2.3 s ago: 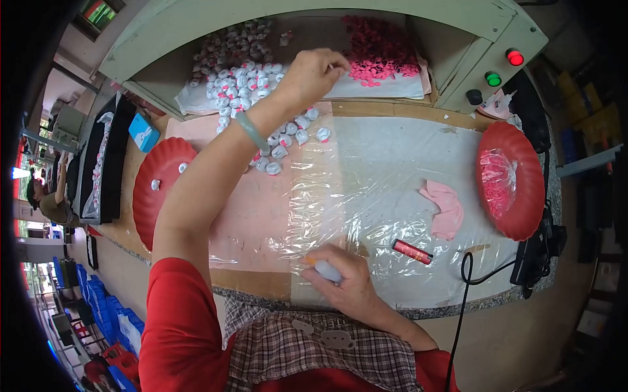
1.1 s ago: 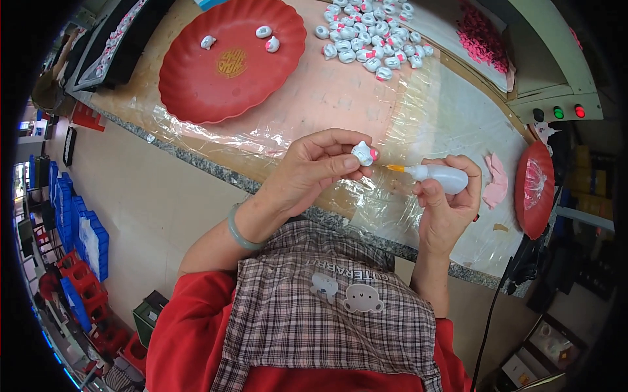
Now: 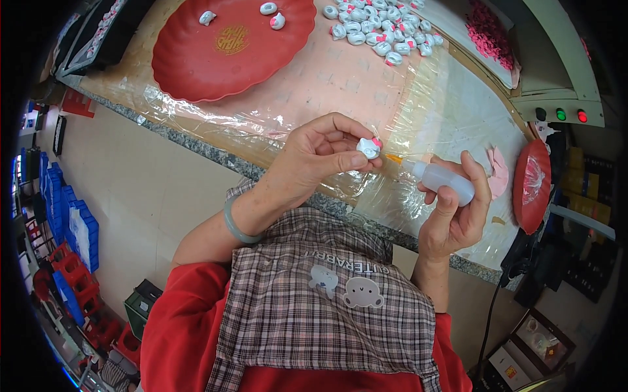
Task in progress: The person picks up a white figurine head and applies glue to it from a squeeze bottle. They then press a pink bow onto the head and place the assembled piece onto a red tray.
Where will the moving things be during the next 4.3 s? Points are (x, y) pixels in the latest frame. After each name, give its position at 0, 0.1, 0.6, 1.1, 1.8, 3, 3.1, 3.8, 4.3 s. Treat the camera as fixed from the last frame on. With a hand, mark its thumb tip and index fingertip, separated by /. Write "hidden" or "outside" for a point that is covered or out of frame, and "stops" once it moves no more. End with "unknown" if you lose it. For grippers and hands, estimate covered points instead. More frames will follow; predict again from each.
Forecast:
right hand: (449, 188)/(467, 152) (446, 187)/(466, 153) (442, 186)/(460, 154) (439, 183)/(454, 151) (444, 184)/(459, 152) stops

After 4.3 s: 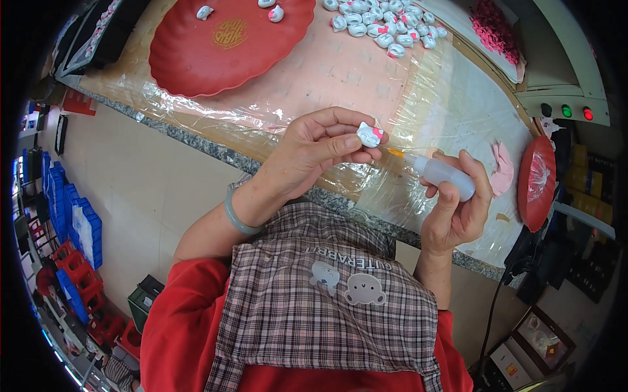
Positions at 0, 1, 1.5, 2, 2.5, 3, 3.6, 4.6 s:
glue squeeze bottle with orange nozzle: (452, 167) (463, 152) (513, 81) (488, 43) (488, 88) (447, 139) (445, 144) (408, 158)
white cat figurine head: (370, 135) (364, 131) (377, 132) (377, 134) (378, 134) (377, 131) (379, 127) (318, 92)
small pink bow-shaped piece with dark spots: hidden hidden hidden hidden (469, 71) (424, 132) (391, 139) (384, 155)
left hand: (359, 135)/(373, 121) (354, 135)/(369, 115) (366, 134)/(382, 118) (366, 139)/(381, 124) (366, 137)/(383, 121) (363, 131)/(380, 118) (364, 125)/(381, 112) (298, 94)/(320, 77)

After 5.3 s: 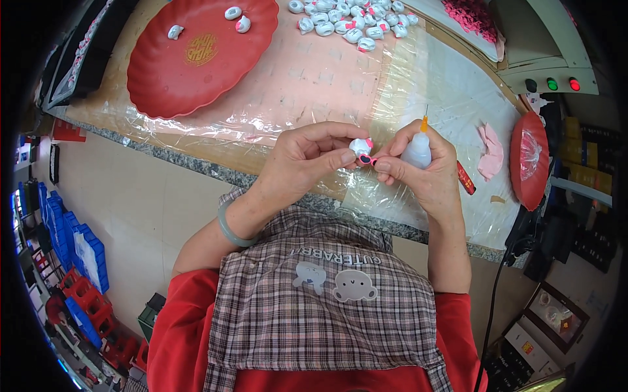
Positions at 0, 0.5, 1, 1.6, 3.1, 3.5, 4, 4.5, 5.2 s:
glue squeeze bottle with orange nozzle: (417, 152) (411, 149) (402, 165) (404, 175) (391, 170) (383, 171) (380, 173) (381, 165) (395, 159)
white cat figurine head: (360, 147) (360, 152) (359, 155) (360, 160) (344, 153) (345, 157) (347, 159) (346, 152) (360, 153)
small pink bow-shaped piece with dark spots: (368, 160) (365, 159) (365, 161) (365, 166) (348, 163) (351, 162) (356, 158) hidden hidden
left hand: (352, 155)/(362, 133) (353, 161)/(363, 140) (356, 162)/(364, 145) (359, 168)/(366, 147) (335, 158)/(350, 140) (342, 162)/(350, 142) (345, 162)/(353, 145) (342, 162)/(348, 140) (350, 161)/(359, 141)
right hand: (379, 159)/(394, 150) (373, 158)/(388, 152) (369, 161)/(386, 153) (366, 168)/(379, 156) (358, 165)/(367, 153) (355, 162)/(367, 147) (356, 163)/(366, 150) (357, 159)/(364, 147) (358, 158)/(371, 148)

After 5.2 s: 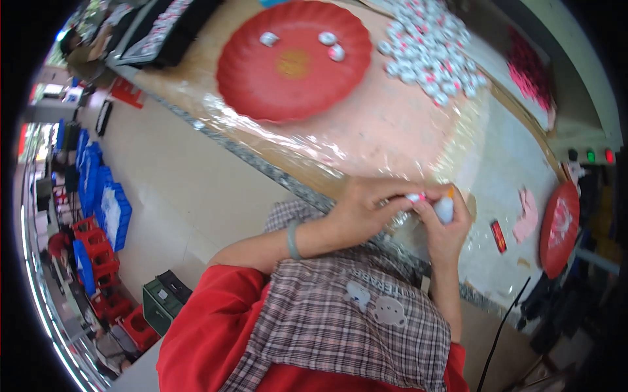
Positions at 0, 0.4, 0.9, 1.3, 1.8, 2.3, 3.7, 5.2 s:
glue squeeze bottle with orange nozzle: (444, 208) (456, 206) (452, 203) (456, 199) (456, 194) (462, 186) (460, 181) (454, 194)
white cat figurine head: (415, 197) (311, 81) (324, 64) stops
white cat figurine head: hidden hidden hidden hidden (394, 143) (400, 147) (366, 143) (390, 162)
left hand: (407, 202)/(418, 186) (317, 94)/(321, 72) (378, 70)/(380, 70) (401, 80)/(401, 73) (400, 155)/(399, 140) (403, 158)/(404, 147) (357, 150)/(373, 126) (384, 170)/(394, 149)
right hand: (414, 201)/(426, 195) (426, 199)/(435, 183) (431, 195)/(434, 187) (436, 192)/(438, 185) (433, 191)/(445, 160) (465, 179)/(474, 158) (465, 181)/(471, 156) (456, 202)/(475, 170)

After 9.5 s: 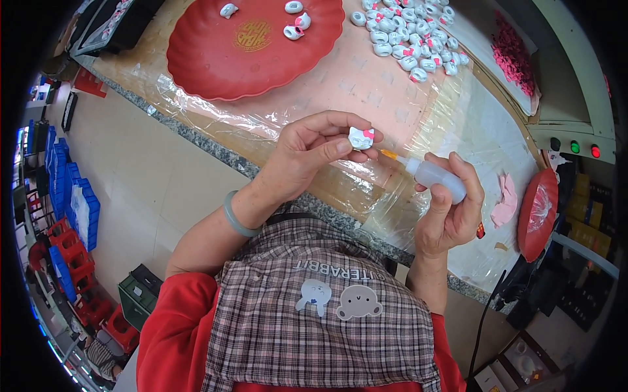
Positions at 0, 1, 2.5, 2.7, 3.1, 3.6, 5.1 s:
glue squeeze bottle with orange nozzle: (436, 179) (461, 154) (502, 91) (453, 127) (442, 153) (432, 165) (402, 170)
white cat figurine head: (361, 138) (357, 145) (375, 142) (363, 141) (369, 145) (370, 145) (364, 155)
small pink bow-shaped piece with dark spots: hidden hidden hidden (427, 113) (424, 135) (394, 158) (369, 161)
left hand: (351, 140)/(370, 124) (345, 149)/(364, 133) (365, 145)/(382, 132) (353, 146)/(371, 130) (359, 148)/(376, 132) (359, 151)/(373, 132) (362, 161)/(373, 146)
right hand: (439, 186)/(455, 155) (446, 157)/(464, 142) (483, 82)/(483, 80) (432, 116)/(429, 111) (424, 140)/(424, 136) (402, 163)/(404, 151) (372, 164)/(383, 157)

